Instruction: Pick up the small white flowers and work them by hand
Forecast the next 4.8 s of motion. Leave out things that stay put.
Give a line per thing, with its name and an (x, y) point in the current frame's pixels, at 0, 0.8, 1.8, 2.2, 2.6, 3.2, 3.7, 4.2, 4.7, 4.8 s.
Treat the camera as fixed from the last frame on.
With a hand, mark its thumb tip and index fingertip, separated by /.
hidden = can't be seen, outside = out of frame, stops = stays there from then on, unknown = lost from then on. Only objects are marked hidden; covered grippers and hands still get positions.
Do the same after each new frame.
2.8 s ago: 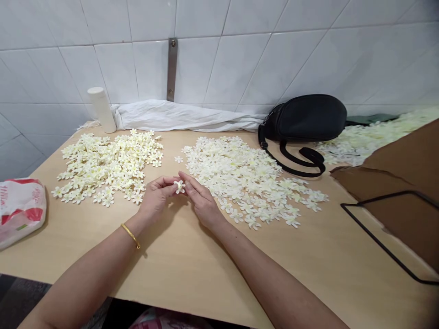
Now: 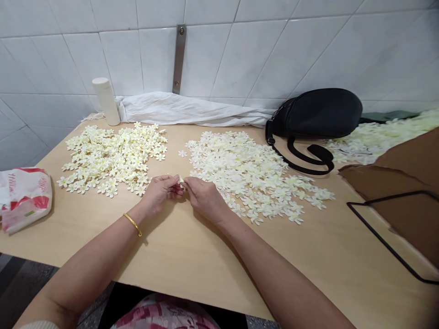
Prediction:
small white flower: (181, 182) (182, 181) (175, 176) (173, 174) (180, 178) (182, 181) (183, 182) (184, 179) (177, 175) (179, 177)
left hand: (182, 177)/(180, 185) (183, 185)/(178, 183) (175, 179)/(172, 179) (176, 178)/(171, 178) (182, 183)/(179, 183) (181, 175)/(179, 182) (185, 178)/(180, 183) (185, 180)/(181, 180) (180, 177)/(174, 178) (183, 179)/(177, 181)
right hand: (188, 186)/(184, 192) (187, 181)/(188, 190) (197, 184)/(195, 191) (184, 192)/(181, 195) (187, 184)/(180, 184) (190, 181)/(185, 186) (190, 181)/(185, 188) (190, 178)/(188, 183) (195, 179)/(191, 183) (193, 177)/(187, 180)

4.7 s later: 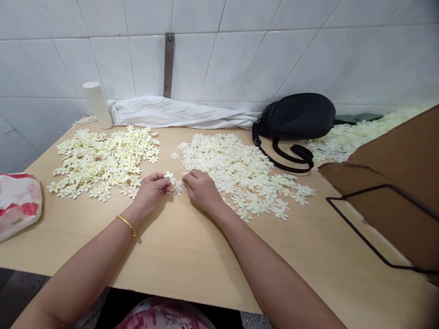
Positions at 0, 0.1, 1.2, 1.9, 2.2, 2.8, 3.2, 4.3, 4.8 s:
small white flower: (169, 177) (172, 179) (173, 181) (177, 184) (178, 182) (176, 183) (170, 182) (171, 181) (174, 182)
left hand: (172, 180)/(166, 181) (175, 182)/(169, 184) (176, 183)/(171, 186) (177, 183)/(175, 187) (177, 183)/(176, 186) (176, 186)/(172, 188) (170, 184)/(167, 186) (172, 182)/(168, 185) (175, 184)/(173, 188)
right hand: (187, 181)/(183, 185) (185, 179)/(179, 182) (179, 188)/(173, 191) (183, 183)/(182, 192) (184, 181)/(183, 190) (181, 182)/(180, 188) (195, 175)/(192, 181) (190, 179)/(185, 183) (179, 185)/(175, 186)

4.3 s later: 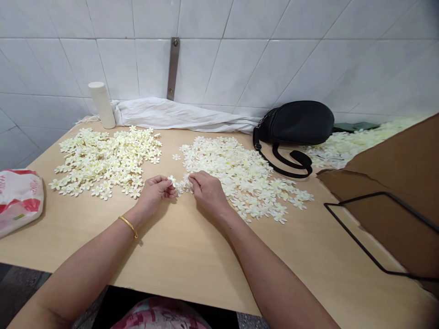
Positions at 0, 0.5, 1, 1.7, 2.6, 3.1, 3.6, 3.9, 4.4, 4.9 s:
left hand: (174, 182)/(170, 185) (177, 184)/(174, 188) (182, 188)/(178, 188) (179, 181)/(176, 190) (175, 179)/(171, 189) (175, 180)/(171, 189) (170, 176)/(167, 185) (170, 174)/(166, 183) (176, 179)/(173, 188) (178, 183)/(174, 191)
right hand: (191, 179)/(187, 183) (181, 185)/(176, 187) (185, 183)/(181, 190) (183, 182)/(181, 191) (181, 186)/(176, 191) (184, 185)/(179, 190) (201, 176)/(194, 177) (186, 184)/(182, 184) (179, 186)/(174, 187) (181, 184)/(176, 188)

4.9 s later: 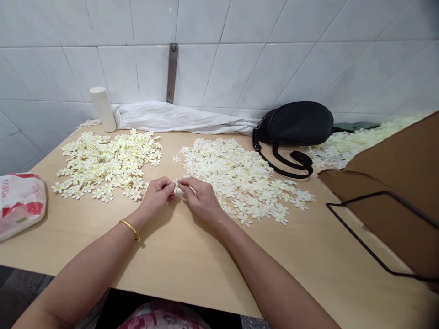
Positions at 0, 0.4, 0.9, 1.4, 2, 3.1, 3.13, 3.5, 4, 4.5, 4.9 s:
right hand: (182, 186)/(176, 190) (185, 185)/(180, 188) (183, 185)/(181, 186) (187, 183)/(182, 188) (194, 182)/(190, 183) (185, 188)/(178, 192) (185, 188)/(178, 192) (185, 188)/(179, 193) (183, 185)/(179, 193) (187, 183)/(181, 182) (182, 187)/(175, 186)

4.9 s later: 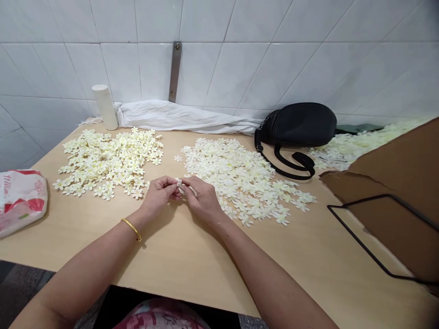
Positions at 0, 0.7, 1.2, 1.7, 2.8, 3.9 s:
left hand: (180, 186)/(179, 187) (181, 184)/(177, 188) (177, 185)/(172, 184) (174, 190)/(174, 184) (175, 186)/(173, 174) (185, 187)/(180, 191)
right hand: (183, 186)/(176, 185) (185, 184)/(181, 188) (190, 181)/(191, 183) (190, 180)/(191, 184) (184, 188)/(186, 198) (185, 177)/(188, 189)

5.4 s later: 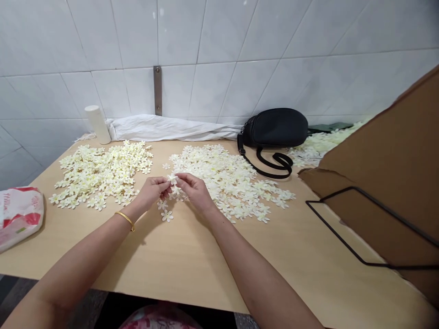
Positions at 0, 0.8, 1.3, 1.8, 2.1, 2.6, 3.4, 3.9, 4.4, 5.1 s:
small white flower: (167, 216) (167, 216) (167, 216) (167, 216) (167, 216) (167, 207) (167, 193) stops
left hand: (174, 183)/(171, 190) (172, 183)/(169, 187) (164, 179)/(163, 180) (156, 185)/(155, 192) (146, 200)/(146, 204) (168, 190)/(168, 197) (168, 194)/(166, 198) (166, 193)/(167, 198) (168, 195)/(166, 197) (168, 195)/(165, 195)
right hand: (178, 180)/(175, 181) (181, 183)/(179, 188) (172, 196)/(170, 200) (172, 202)/(171, 205) (174, 218)/(172, 213) (171, 190)/(169, 195) (174, 193)/(170, 199) (172, 194)/(166, 198) (174, 189)/(171, 190) (168, 195)/(169, 198)

